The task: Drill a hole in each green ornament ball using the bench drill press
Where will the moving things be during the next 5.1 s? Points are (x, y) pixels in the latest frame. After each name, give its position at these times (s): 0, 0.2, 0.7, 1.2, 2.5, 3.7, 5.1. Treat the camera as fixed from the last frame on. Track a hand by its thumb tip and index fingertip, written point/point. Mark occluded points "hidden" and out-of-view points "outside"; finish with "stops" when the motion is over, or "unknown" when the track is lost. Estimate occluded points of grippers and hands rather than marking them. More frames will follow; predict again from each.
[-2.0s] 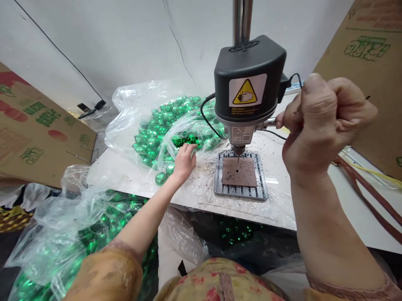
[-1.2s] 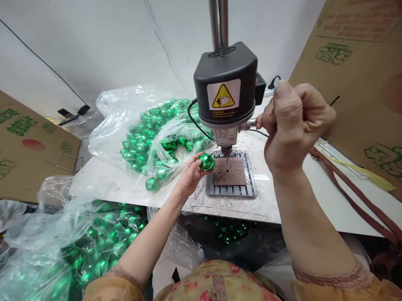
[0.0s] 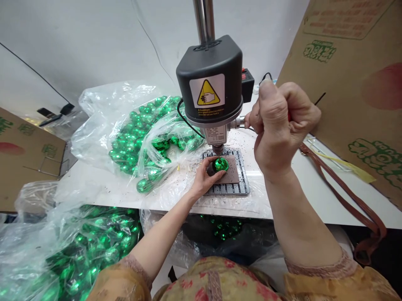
drill press feed lever with red grip: (261, 117) (255, 125) (247, 127) (247, 128) (255, 111) (254, 112) (266, 112)
shiny green ornament ball: hidden hidden hidden hidden (166, 148) (172, 149) (222, 164)
left hand: (225, 171)/(218, 159) (225, 170)/(219, 159) (225, 171)/(219, 159) (225, 171)/(219, 159) (218, 251)/(227, 222) (182, 150)/(174, 141) (226, 171)/(218, 158)
right hand: (264, 83)/(268, 124) (262, 98)/(269, 135) (261, 119)/(268, 149) (255, 134)/(268, 157) (262, 70)/(263, 113) (261, 76)/(262, 117) (266, 66)/(268, 117)

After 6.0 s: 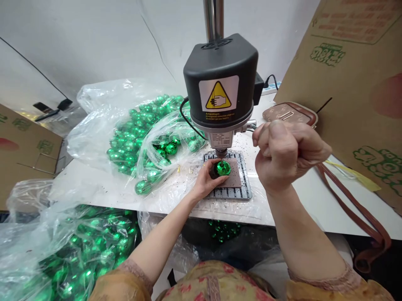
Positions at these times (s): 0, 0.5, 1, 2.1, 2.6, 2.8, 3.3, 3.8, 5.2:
drill press feed lever with red grip: (258, 131) (254, 134) (255, 134) (269, 120) (264, 121) (265, 122) (268, 124) (268, 122) (275, 121)
shiny green ornament ball: (223, 169) (220, 169) (221, 170) (212, 174) (196, 192) (190, 200) (190, 219) hidden hidden
shiny green ornament ball: (171, 149) (171, 149) (171, 149) (171, 149) (171, 149) (171, 149) (171, 149) (171, 149) (214, 167)
left hand: (229, 176)/(221, 161) (230, 176)/(222, 161) (230, 176)/(222, 161) (225, 175)/(214, 163) (218, 190)/(209, 179) (217, 194)/(203, 190) (219, 206)/(210, 200) (221, 247)/(231, 239) (216, 165)/(211, 159)
right hand: (275, 124)/(280, 157) (269, 140)/(281, 162) (271, 127)/(284, 159) (274, 70)/(288, 113) (284, 65)/(288, 115) (284, 64)/(287, 116) (283, 70)/(286, 116) (284, 77)/(284, 121) (286, 75)/(282, 125)

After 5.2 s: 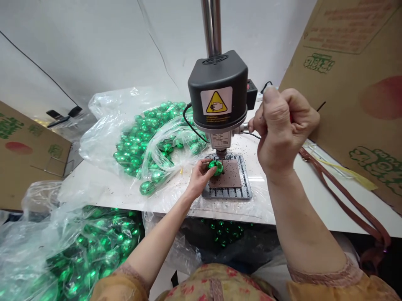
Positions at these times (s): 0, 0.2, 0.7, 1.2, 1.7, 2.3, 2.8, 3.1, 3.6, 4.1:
drill press feed lever with red grip: (264, 122) (265, 123) (266, 123) (253, 131) (250, 133) (251, 134) (257, 112) (257, 113) (257, 118) (259, 117)
shiny green ornament ball: (215, 168) (217, 169) (223, 170) (223, 169) (223, 170) (223, 169) (222, 170) (211, 177) (227, 234) hidden
left hand: (216, 165)/(212, 160) (221, 169)/(216, 161) (228, 174)/(223, 162) (228, 174)/(222, 162) (228, 175)/(222, 162) (229, 174)/(222, 163) (227, 174)/(218, 164) (219, 179)/(209, 172) (224, 246)/(233, 245) (182, 159)/(185, 158)
right hand: (267, 86)/(271, 125) (271, 87)/(272, 125) (268, 88)/(272, 126) (265, 116)/(271, 147) (261, 132)/(271, 159) (255, 147)/(268, 167) (259, 73)/(271, 107) (262, 69)/(272, 107) (266, 73)/(269, 110) (266, 75)/(269, 113)

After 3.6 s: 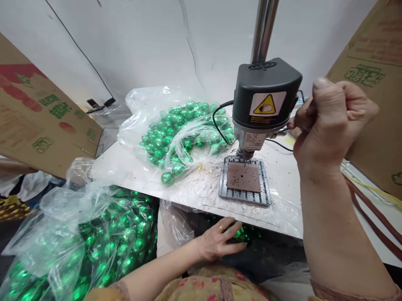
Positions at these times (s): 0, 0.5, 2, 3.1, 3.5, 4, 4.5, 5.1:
drill press feed lever with red grip: (301, 120) (304, 120) (317, 120) (294, 132) (291, 133) (289, 137) (307, 124) (303, 124)
left hand: (235, 245)/(245, 246) (202, 155)/(206, 154) (243, 173)/(238, 161) (248, 178)/(242, 165) (249, 178)/(242, 165) (248, 178)/(242, 164) (247, 183)/(237, 171) (222, 200)/(227, 198)
right hand: (322, 79)/(317, 114) (321, 80)/(316, 117) (337, 68)/(319, 116) (310, 125)/(310, 156) (304, 135)/(307, 164) (293, 150)/(303, 172) (315, 92)/(320, 127) (320, 94)/(315, 129)

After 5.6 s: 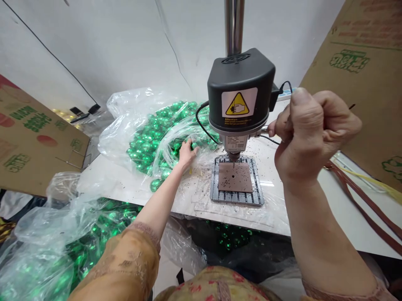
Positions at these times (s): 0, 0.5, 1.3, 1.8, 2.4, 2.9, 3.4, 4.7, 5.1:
drill press feed lever with red grip: (284, 125) (290, 128) (295, 127) (280, 134) (274, 137) (273, 137) (285, 121) (283, 123) (286, 125)
shiny green ornament ball: (192, 146) (215, 170) (232, 172) (234, 172) (234, 172) (235, 172) (235, 203) hidden hidden
shiny green ornament ball: hidden hidden hidden hidden hidden hidden hidden (183, 145) (206, 165)
left hand: (199, 147)/(196, 142) (216, 169)/(212, 159) (238, 178)/(231, 164) (239, 179)/(233, 164) (239, 180)/(233, 164) (239, 180)/(233, 165) (240, 218)/(240, 205) (185, 148)/(186, 142) (209, 165)/(206, 155)
right hand: (294, 93)/(296, 131) (297, 92)/(298, 131) (300, 91)/(299, 133) (294, 116)/(293, 153) (285, 138)/(293, 166) (284, 143)/(291, 170) (294, 86)/(303, 123) (297, 89)/(294, 127) (299, 89)/(297, 129)

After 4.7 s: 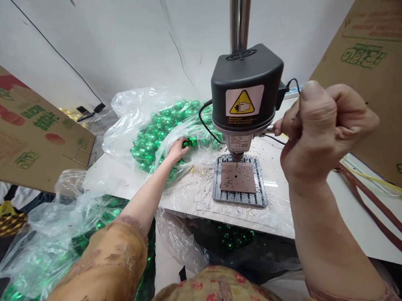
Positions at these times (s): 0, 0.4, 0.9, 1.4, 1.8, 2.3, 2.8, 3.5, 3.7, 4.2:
drill press feed lever with red grip: (291, 122) (294, 124) (302, 126) (301, 126) (288, 134) (282, 134) (279, 134) (294, 124) (299, 122) (292, 123)
shiny green ornament ball: (186, 144) (208, 164) (230, 168) (236, 172) (237, 171) (237, 172) (237, 172) (233, 172) (235, 209) hidden
left hand: (187, 147)/(189, 141) (211, 164)/(209, 154) (235, 171)/(228, 159) (244, 179)/(236, 163) (244, 178)/(236, 163) (243, 177)/(236, 163) (243, 178)/(236, 164) (241, 176)/(233, 164) (241, 224)/(242, 212) (211, 201)/(217, 200)
right hand: (308, 85)/(302, 126) (310, 85)/(306, 128) (309, 85)/(308, 130) (312, 87)/(309, 130) (307, 109)/(305, 149) (297, 129)/(301, 162) (286, 144)/(300, 170) (300, 90)/(307, 133) (302, 83)/(311, 126) (305, 88)/(306, 129)

